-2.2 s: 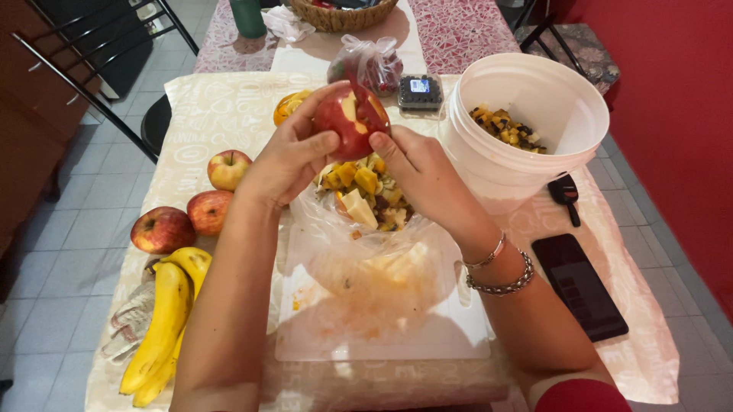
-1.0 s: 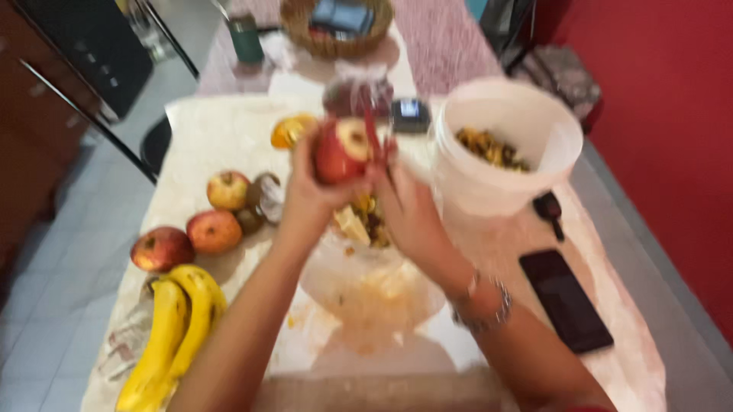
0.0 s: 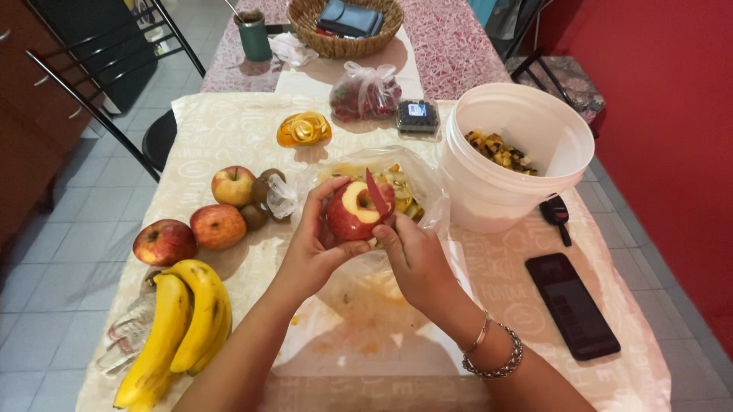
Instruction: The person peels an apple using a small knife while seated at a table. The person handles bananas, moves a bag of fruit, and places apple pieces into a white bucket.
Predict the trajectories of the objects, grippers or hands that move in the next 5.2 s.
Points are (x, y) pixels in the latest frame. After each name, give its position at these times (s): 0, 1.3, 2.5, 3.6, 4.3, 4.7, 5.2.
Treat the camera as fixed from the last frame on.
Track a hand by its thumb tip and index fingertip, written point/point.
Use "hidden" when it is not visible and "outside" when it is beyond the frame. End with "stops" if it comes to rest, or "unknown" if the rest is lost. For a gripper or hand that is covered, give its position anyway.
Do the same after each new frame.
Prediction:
left hand: (368, 245)/(343, 179) (368, 241)/(346, 175) (364, 250)/(345, 181) (365, 254)/(349, 192) (368, 250)/(342, 190) (370, 246)/(338, 195) (356, 231)/(346, 185)

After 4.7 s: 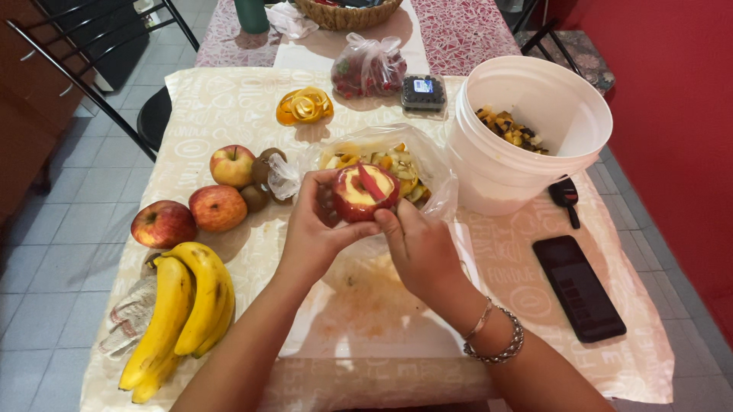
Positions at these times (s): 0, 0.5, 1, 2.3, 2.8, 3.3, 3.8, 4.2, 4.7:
small red knife: (374, 189) (384, 181) (392, 177) (380, 186) (382, 184) (372, 192) (390, 178) (383, 183) (379, 187)
left hand: (377, 229)/(343, 176) (362, 214)/(351, 166) (373, 213)/(348, 163) (368, 230)/(357, 167) (375, 234)/(352, 168) (378, 231)/(344, 170) (370, 231)/(349, 167) (376, 237)/(356, 162) (381, 233)/(346, 165)
right hand: (380, 212)/(392, 224) (385, 207)/(394, 223) (374, 214)/(395, 214) (385, 214)/(396, 227) (373, 212)/(393, 219) (372, 214)/(390, 219) (399, 201)/(409, 222) (387, 210)/(402, 225) (376, 210)/(393, 218)

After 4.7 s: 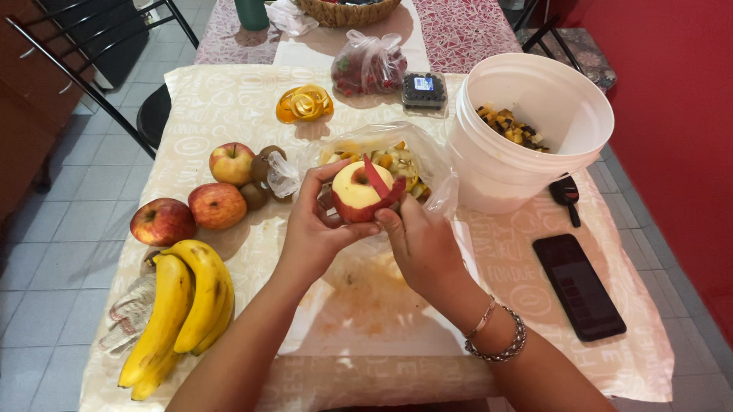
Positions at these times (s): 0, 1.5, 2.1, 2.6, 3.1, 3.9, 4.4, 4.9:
left hand: (380, 230)/(346, 162) (361, 226)/(356, 163) (364, 226)/(353, 164) (378, 225)/(346, 165) (380, 227)/(341, 171) (369, 228)/(353, 161) (372, 228)/(353, 162) (378, 227)/(349, 165)

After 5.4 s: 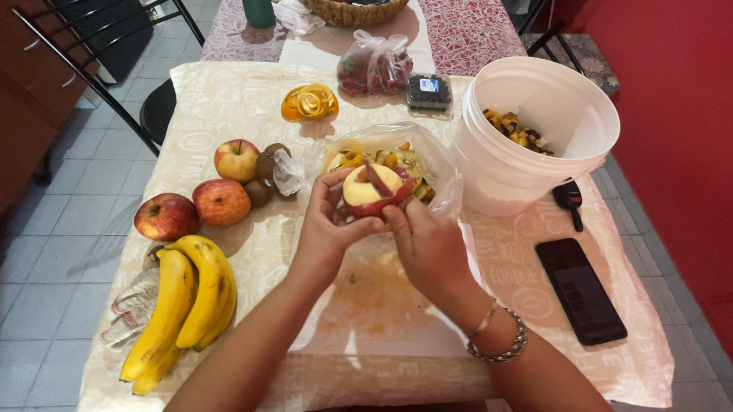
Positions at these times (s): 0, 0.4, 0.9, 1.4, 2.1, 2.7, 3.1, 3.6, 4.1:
small red knife: (381, 187) (397, 174) (393, 180) (387, 185) (376, 192) (399, 179) (394, 179) (389, 181) (383, 187)
left hand: (384, 224)/(351, 171) (380, 225)/(371, 164) (385, 229)/(370, 165) (380, 228)/(360, 166) (381, 228)/(355, 169) (376, 216)/(372, 167) (381, 225)/(368, 164) (383, 229)/(363, 166) (385, 228)/(358, 167)
right hand: (385, 210)/(406, 224) (401, 207)/(410, 224) (401, 204)/(406, 223) (386, 207)/(403, 221) (378, 215)/(401, 222) (406, 200)/(415, 222) (399, 203)/(413, 221) (391, 208)/(408, 218) (383, 212)/(404, 218)

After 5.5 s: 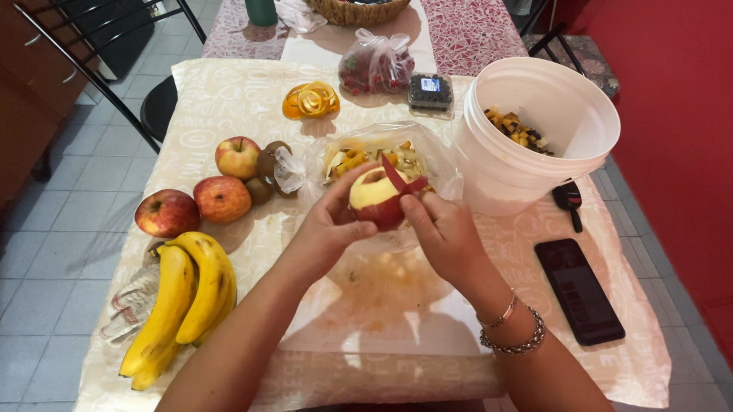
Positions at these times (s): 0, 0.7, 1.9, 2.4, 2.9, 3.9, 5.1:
small red knife: (396, 180) (394, 177) (378, 189) (379, 188) (392, 177) (391, 179) (393, 173)
left hand: (388, 231)/(374, 161) (386, 236)/(360, 160) (388, 233)/(354, 164) (390, 234)/(353, 166) (381, 227)/(358, 158) (384, 229)/(356, 159) (383, 236)/(367, 160)
right hand: (403, 202)/(424, 230) (385, 206)/(404, 216) (377, 214)/(401, 217) (377, 217)/(402, 218) (400, 199)/(408, 219) (379, 213)/(405, 215) (389, 209)/(411, 217)

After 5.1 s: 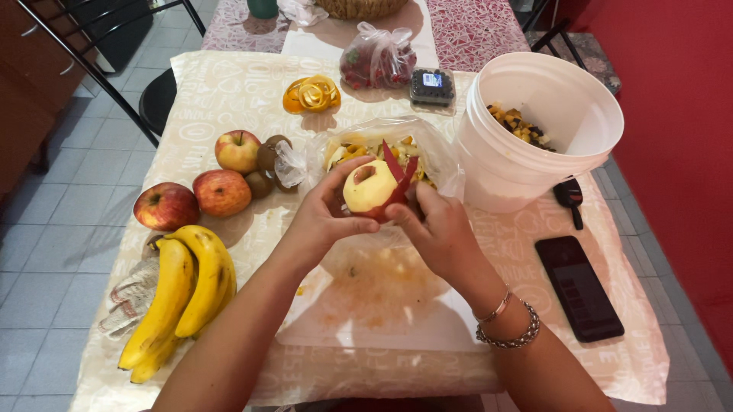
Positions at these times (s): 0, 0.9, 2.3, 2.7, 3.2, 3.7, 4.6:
small red knife: (395, 167) (386, 180) (388, 180) (390, 177) (382, 183) (383, 186) (370, 196)
right hand: (391, 203)/(413, 213) (382, 213)/(410, 215) (387, 212)/(413, 224) (385, 214)/(412, 216) (381, 218)/(407, 220) stops

